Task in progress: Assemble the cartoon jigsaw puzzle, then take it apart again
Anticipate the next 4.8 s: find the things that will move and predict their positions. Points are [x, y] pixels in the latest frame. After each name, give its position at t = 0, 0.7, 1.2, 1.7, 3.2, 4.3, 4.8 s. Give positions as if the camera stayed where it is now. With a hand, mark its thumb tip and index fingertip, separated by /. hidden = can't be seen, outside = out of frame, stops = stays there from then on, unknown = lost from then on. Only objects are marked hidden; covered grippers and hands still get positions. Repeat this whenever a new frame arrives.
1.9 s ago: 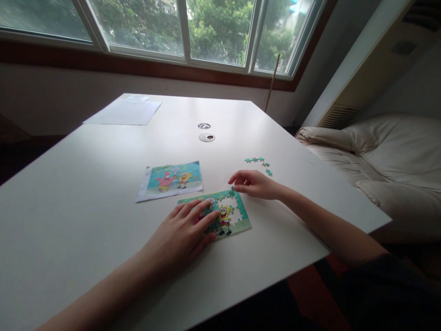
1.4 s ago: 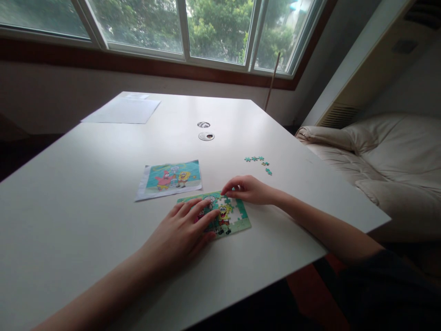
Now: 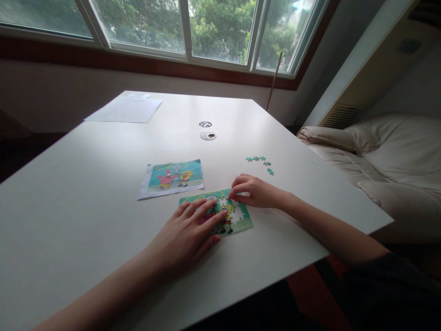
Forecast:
teal and yellow jigsaw piece: [267, 164] [267, 163] [267, 163] [267, 163] [239, 190] [235, 194] [229, 210]
right hand: [233, 198]/[229, 202] [268, 169]/[263, 170] [271, 165]/[270, 164] [268, 166]/[269, 164] [243, 194]/[238, 190] [237, 196]/[238, 194] [230, 213]/[231, 211]

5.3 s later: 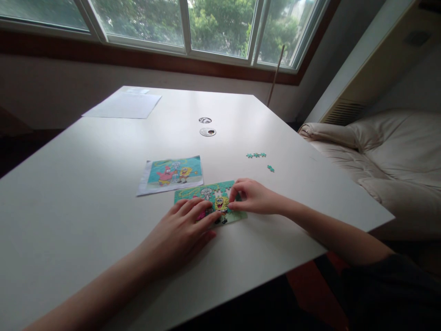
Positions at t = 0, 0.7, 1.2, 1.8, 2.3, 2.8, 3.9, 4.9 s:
teal jigsaw piece: [271, 168] [271, 168] [271, 168] [271, 168] [271, 168] [266, 170] [242, 175] [246, 173]
left hand: [211, 229]/[223, 216] [212, 229]/[223, 216] [211, 227]/[222, 213] [205, 217]/[212, 201] stops
right hand: [231, 207]/[231, 206] [230, 207]/[236, 205] [230, 207]/[236, 206] [236, 187]/[239, 185] [270, 160]/[271, 161] [267, 174]/[268, 171] [246, 179]/[242, 175] [263, 157]/[259, 155]

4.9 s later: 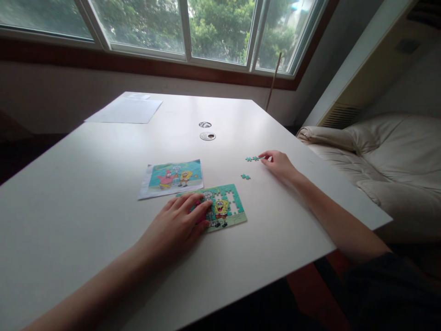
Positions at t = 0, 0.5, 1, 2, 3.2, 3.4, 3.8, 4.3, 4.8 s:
teal jigsaw piece: [261, 158] [263, 162] [247, 166] [219, 190] [220, 189] [220, 190] [222, 197] stops
left hand: [205, 219]/[211, 205] [206, 219]/[212, 204] [206, 213]/[213, 203] [216, 192]/[215, 198] [221, 194]/[217, 200] [222, 196]/[219, 202] [220, 196]/[218, 201] [218, 195]/[216, 201] [207, 201]/[211, 200]
right hand: [261, 161]/[258, 158] [264, 164]/[265, 162] [248, 168]/[244, 166] [228, 189]/[226, 187] [222, 195]/[225, 194] [222, 195]/[226, 197] [225, 202]/[229, 204] [225, 200]/[228, 197] [228, 197]/[229, 197]

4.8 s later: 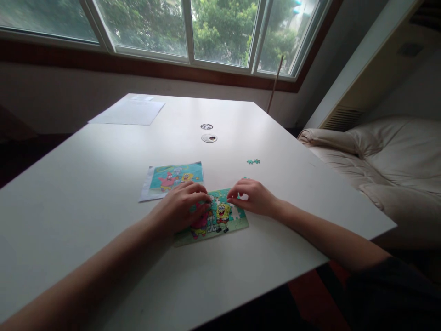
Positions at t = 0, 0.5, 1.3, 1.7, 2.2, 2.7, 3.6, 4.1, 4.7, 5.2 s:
teal jigsaw piece: [256, 161] [256, 161] [256, 161] [256, 161] [256, 161] [256, 161] [262, 170] hidden hidden hidden
teal jigsaw piece: [250, 162] [250, 162] [250, 162] [250, 162] [250, 162] [250, 162] [250, 162] [250, 161] [252, 169] [237, 183]
left hand: [207, 203]/[212, 203] [210, 211]/[215, 205] [209, 211]/[217, 205] [210, 210]/[217, 205] [215, 216]/[224, 204] [217, 221]/[227, 207] [217, 220]/[226, 207] [218, 220]/[226, 207] [218, 221]/[226, 207] [217, 209]/[223, 204]
right hand: [229, 200]/[230, 200] [227, 201]/[227, 201] [228, 200]/[226, 201] [227, 202]/[225, 204] [252, 174]/[249, 175] [249, 181]/[246, 179] [261, 172]/[262, 169] [254, 165]/[251, 160] [252, 173]/[253, 169] [237, 187]/[238, 180]

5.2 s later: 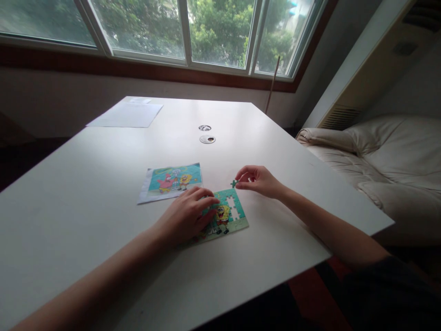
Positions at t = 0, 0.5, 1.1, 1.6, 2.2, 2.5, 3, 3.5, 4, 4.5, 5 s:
teal jigsaw piece: [234, 184] [223, 196] [221, 191] [227, 190] [231, 199] stops
left hand: [216, 210]/[222, 205] [221, 199]/[220, 204] [219, 193]/[218, 198] [217, 197]/[219, 199] [218, 211]/[227, 202] [219, 211]/[229, 202] [219, 211]/[228, 202] [219, 211]/[228, 203] [217, 219]/[224, 213] [219, 226]/[225, 213] [218, 222]/[225, 212]
right hand: [236, 188]/[237, 181] [225, 200]/[225, 195] [229, 194]/[228, 193] [233, 192]/[233, 192] [236, 199]/[237, 200] [236, 200]/[237, 201] [235, 197]/[235, 196] [241, 184]/[240, 185] [263, 168]/[261, 169] [247, 187]/[246, 185] [241, 183]/[236, 185]

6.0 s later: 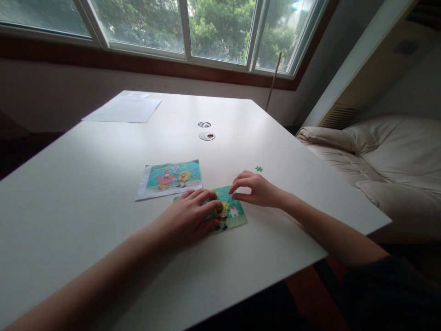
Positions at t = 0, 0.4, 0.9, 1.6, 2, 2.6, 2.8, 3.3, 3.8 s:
teal jigsaw piece: [259, 168] [259, 168] [259, 168] [259, 168] [257, 170] [241, 192] [232, 207] stops
left hand: [217, 219]/[224, 209] [217, 220]/[224, 209] [217, 219]/[224, 208] [218, 227]/[226, 214] [219, 226]/[226, 214] [217, 224]/[227, 215] [217, 224]/[227, 215] [220, 226]/[231, 215] [222, 226]/[232, 215]
right hand: [232, 198]/[230, 197] [233, 207]/[232, 201] [233, 206]/[233, 205] [262, 171]/[262, 169] [261, 173]/[260, 170] [244, 194]/[244, 190] [236, 209]/[235, 205] [237, 208]/[236, 208] [237, 209]/[239, 206]

